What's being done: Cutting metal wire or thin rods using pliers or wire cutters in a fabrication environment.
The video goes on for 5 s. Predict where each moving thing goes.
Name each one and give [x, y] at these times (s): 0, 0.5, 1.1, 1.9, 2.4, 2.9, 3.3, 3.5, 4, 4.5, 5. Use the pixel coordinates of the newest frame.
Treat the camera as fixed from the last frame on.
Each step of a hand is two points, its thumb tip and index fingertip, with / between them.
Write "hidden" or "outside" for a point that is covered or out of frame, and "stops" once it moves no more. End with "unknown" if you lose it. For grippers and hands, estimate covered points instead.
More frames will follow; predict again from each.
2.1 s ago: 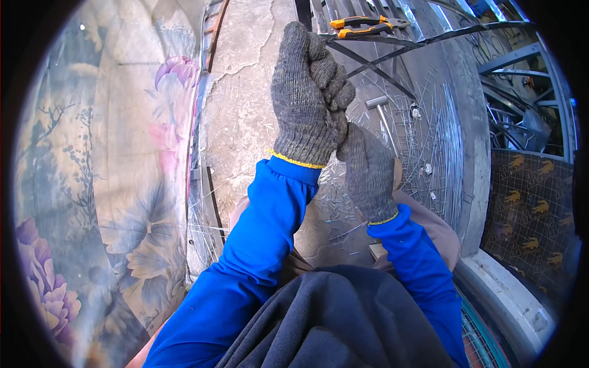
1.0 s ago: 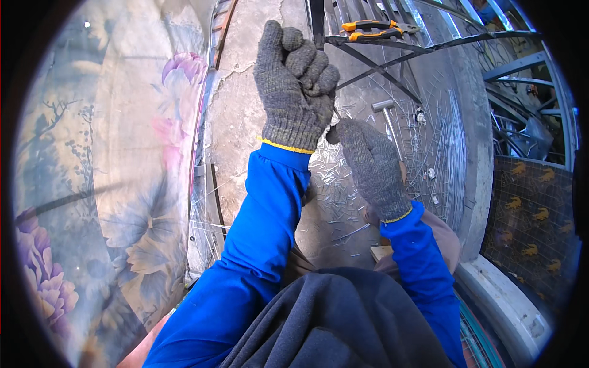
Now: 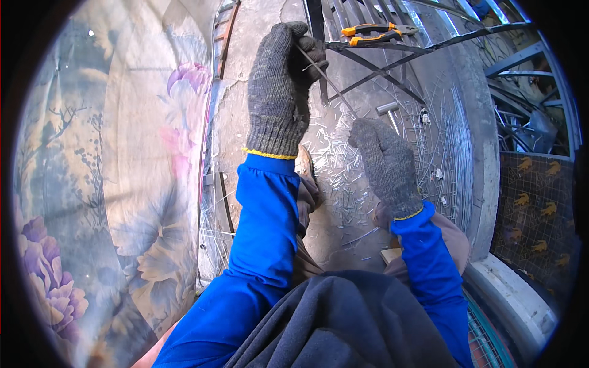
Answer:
thin metal rod: [328, 81] [380, 89] [377, 92] [374, 95] hidden hidden hidden hidden hidden hidden [320, 77]
left hand: [277, 30]/[303, 30] [364, 62]/[379, 63] [352, 69]/[377, 86] [350, 65]/[375, 71] [371, 70]/[385, 92] [380, 91]/[384, 96] [381, 87]/[382, 103] [385, 89]/[383, 105] [369, 74]/[374, 90] [337, 61]/[352, 87] [288, 41]/[304, 40]
right hand: [362, 129]/[357, 129] [385, 112]/[381, 108] [382, 115]/[380, 115] [385, 115]/[374, 117] [391, 116]/[384, 115] [385, 116]/[381, 124] [384, 122]/[379, 124] [378, 127]/[378, 128] [369, 115]/[368, 115] [352, 108]/[354, 109] [349, 109]/[346, 108]

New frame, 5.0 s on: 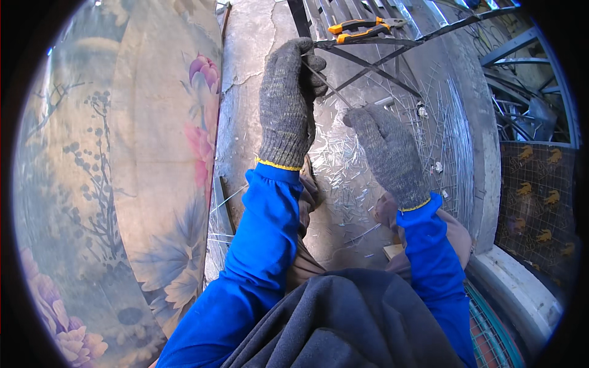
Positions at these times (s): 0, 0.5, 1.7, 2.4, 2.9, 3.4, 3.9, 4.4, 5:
thin metal rod: [328, 86] [352, 91] [336, 128] [388, 126] [390, 132] [372, 135] [352, 155] [356, 143] [362, 115]
left hand: [292, 49]/[307, 46] [330, 59]/[335, 52] [251, 64]/[271, 58] [249, 64]/[274, 54] [266, 57]/[277, 57] [268, 48]/[280, 48] [293, 56]/[302, 59] [309, 59]/[318, 63] [278, 49]/[310, 52]
right hand: [359, 119]/[354, 117] [365, 111]/[360, 118] [426, 296]/[433, 256] [479, 193]/[490, 163] [503, 189]/[524, 163] [437, 197]/[446, 153] [399, 327]/[391, 295] [422, 267]/[399, 237] [422, 323]/[411, 285]

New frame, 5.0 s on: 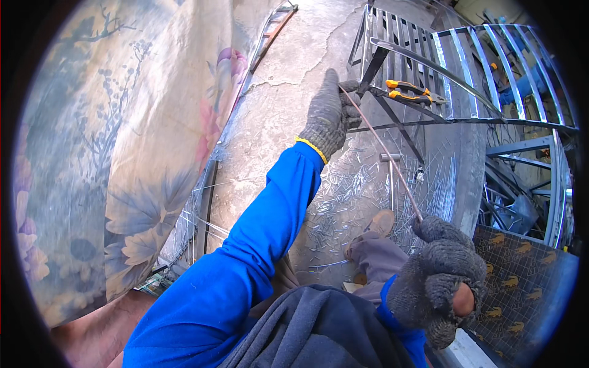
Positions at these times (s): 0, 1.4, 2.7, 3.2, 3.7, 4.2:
thin metal rod: [387, 152] [404, 170] [374, 184] [366, 186] [399, 176] [355, 175]
left hand: [335, 75]/[357, 89] [356, 84]/[364, 83] [346, 92]/[353, 97] [337, 93]/[349, 100] [314, 84]/[316, 88] [322, 91]/[326, 88]
right hand: [400, 312]/[395, 279] [408, 331]/[405, 311] [350, 273]/[344, 258] [372, 266]/[373, 251] [443, 227]/[441, 215] [366, 281]/[371, 250]

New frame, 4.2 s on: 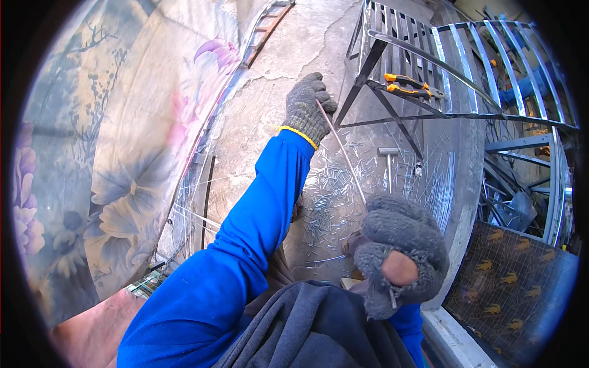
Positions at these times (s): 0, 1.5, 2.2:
thin metal rod: [345, 156] [326, 167] [331, 159]
left hand: [313, 77]/[317, 73] [298, 74]/[301, 71] [315, 76]/[317, 75]
right hand: [357, 268]/[362, 231] [326, 279]/[325, 242] [327, 261]/[326, 244]

